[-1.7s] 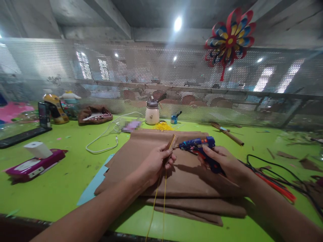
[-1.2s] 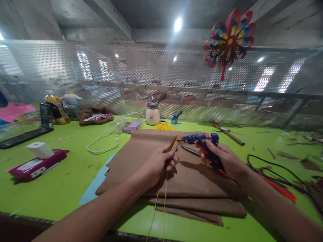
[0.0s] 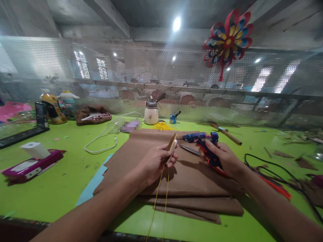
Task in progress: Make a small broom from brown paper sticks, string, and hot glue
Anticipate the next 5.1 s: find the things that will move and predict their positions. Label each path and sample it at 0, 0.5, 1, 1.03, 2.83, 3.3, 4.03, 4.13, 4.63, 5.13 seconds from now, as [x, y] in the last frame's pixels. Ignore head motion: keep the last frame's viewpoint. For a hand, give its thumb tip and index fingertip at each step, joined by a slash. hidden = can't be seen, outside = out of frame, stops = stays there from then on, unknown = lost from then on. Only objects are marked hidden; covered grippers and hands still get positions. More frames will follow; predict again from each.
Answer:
blue hot glue gun: [206, 141] [207, 141] [203, 146] [202, 146] [193, 139] [197, 138] stops
bundle of folded brown paper sticks: [171, 148] [171, 148] [172, 148] [172, 148] [172, 152] [177, 151] [181, 162] stops
yellow string: [162, 195] [163, 195] [163, 195] [163, 195] [162, 201] [163, 202] [162, 209] stops
left hand: [174, 154]/[177, 150] [174, 153]/[177, 147] [176, 153]/[178, 150] [176, 152]/[178, 150] [172, 163]/[177, 155] [176, 164]/[183, 156] [179, 172]/[188, 168] [179, 172]/[188, 168] [178, 170]/[188, 162] [182, 157]/[186, 163]
right hand: [206, 143]/[202, 151] [206, 142]/[201, 148] [202, 147]/[200, 159] [202, 148]/[200, 160] [200, 143]/[195, 135] [186, 145]/[184, 135] [190, 155]/[184, 153] [191, 155]/[185, 154] [191, 156]/[188, 159] [192, 158]/[188, 159]

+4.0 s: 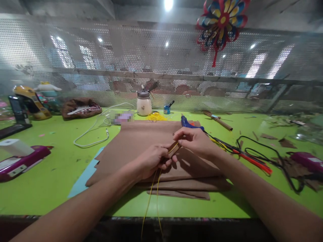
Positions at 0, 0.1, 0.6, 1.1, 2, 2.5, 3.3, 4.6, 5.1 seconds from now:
bundle of folded brown paper sticks: [172, 150] [172, 150] [171, 150] [170, 151] [173, 146] [172, 146] [174, 146] [165, 140] [159, 135]
yellow string: [154, 194] [154, 194] [153, 195] [153, 196] [153, 193] [153, 192] [155, 192] [158, 186] [157, 179]
left hand: [171, 160]/[179, 155] [171, 159]/[179, 155] [169, 158]/[179, 149] [173, 145]/[177, 150] [176, 146]/[174, 150] [175, 145]/[173, 149] [176, 149]/[176, 151] [164, 139]/[168, 140] [158, 132]/[167, 137]
right hand: [181, 142]/[175, 141] [182, 143]/[176, 142] [182, 144]/[179, 146] [182, 145]/[179, 146] [182, 138]/[180, 139] [174, 140]/[174, 133] [179, 132]/[174, 133] [209, 109]/[211, 122] [193, 177]/[188, 182]

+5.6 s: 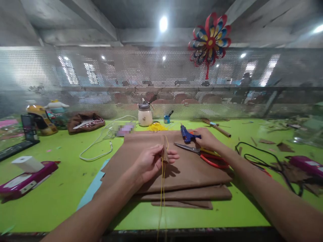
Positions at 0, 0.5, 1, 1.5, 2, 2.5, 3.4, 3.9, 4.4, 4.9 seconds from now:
blue hot glue gun: [188, 136] [187, 136] [204, 134] [195, 147] [194, 148] [194, 149] [195, 149] [195, 148] [194, 150] [194, 152]
bundle of folded brown paper sticks: [165, 149] [164, 150] [162, 149] [166, 152] [167, 153] [168, 154] stops
yellow string: [163, 191] [162, 193] [162, 194] [163, 195] [162, 196] [162, 198] [161, 197] [161, 197] stops
left hand: [164, 146]/[173, 152] [163, 147]/[172, 153] [162, 148]/[168, 150] [167, 151]/[171, 153] [167, 152]/[172, 153] [168, 154]/[172, 156] stops
right hand: [197, 138]/[192, 134] [192, 138]/[188, 135] [205, 139]/[198, 145] [197, 152]/[197, 161] [195, 152]/[197, 161] [196, 154]/[200, 164] [196, 155]/[200, 163] [195, 152]/[200, 161] [194, 154]/[199, 165] [195, 157]/[199, 170]

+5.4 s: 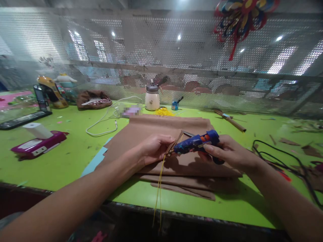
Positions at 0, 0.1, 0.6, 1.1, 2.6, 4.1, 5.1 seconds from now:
blue hot glue gun: [204, 142] [204, 142] [207, 141] [206, 143] [200, 117] [195, 125] [195, 125]
bundle of folded brown paper sticks: [175, 143] [175, 143] [176, 144] [176, 144] [174, 140] [169, 135] [167, 136]
yellow string: [159, 184] [159, 184] [160, 185] [160, 185] [162, 183] [166, 178] [165, 178]
left hand: [174, 141]/[180, 144] [175, 141]/[181, 144] [176, 141]/[181, 146] [177, 142]/[179, 147] [176, 139]/[173, 143] [172, 132]/[172, 135] [171, 130]/[170, 134]
right hand: [204, 149]/[206, 161] [203, 149]/[206, 161] [206, 148]/[209, 158] [205, 150]/[207, 157] [200, 123]/[199, 121] [174, 146]/[173, 130] [172, 148]/[169, 132]

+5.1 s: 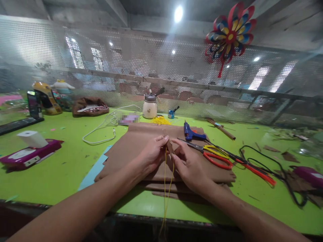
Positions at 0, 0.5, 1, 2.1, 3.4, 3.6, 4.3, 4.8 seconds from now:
bundle of folded brown paper sticks: [169, 145] [170, 143] [169, 142] [174, 137] [178, 134] [178, 134] [175, 131] [179, 136]
left hand: [172, 139]/[171, 142] [172, 138]/[171, 141] [172, 138]/[171, 140] [171, 133]/[181, 136] [182, 146]/[184, 143] [182, 146]/[184, 144] [176, 139]/[178, 135] [177, 139]/[180, 143]
right hand: [173, 156]/[170, 140] [174, 155]/[171, 139] [175, 155]/[170, 141] [175, 158]/[176, 137] [178, 154]/[178, 137] [178, 155]/[177, 137] [179, 153]/[180, 134] [184, 142]/[179, 144]

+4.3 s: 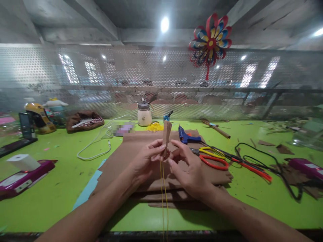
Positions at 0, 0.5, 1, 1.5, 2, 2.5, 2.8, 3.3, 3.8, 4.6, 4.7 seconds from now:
bundle of folded brown paper sticks: [166, 139] [171, 143] [173, 146] [173, 158] [172, 152] [177, 149] [172, 149] [182, 141] [180, 139] [170, 154] [171, 156]
yellow string: [164, 190] [162, 192] [163, 193] [164, 202] [168, 202] [168, 211] [169, 213] [202, 191] [189, 191] [170, 202] [169, 202]
left hand: [167, 147]/[170, 142] [169, 147]/[173, 150] [171, 149]/[173, 154] [175, 153]/[184, 160] [177, 162]/[177, 145] [169, 154]/[172, 158] [165, 162]/[172, 144] [146, 128]/[148, 130] [173, 137]/[174, 143] [178, 149]/[182, 155] [179, 154]/[181, 157]
right hand: [171, 161]/[171, 141] [176, 149]/[173, 151] [185, 140]/[180, 134] [181, 143]/[177, 145] [183, 142]/[182, 144] [194, 133]/[192, 126] [179, 154]/[177, 157] [187, 142]/[186, 151] [180, 146]/[178, 144] [184, 145]/[179, 137] [187, 143]/[184, 146]

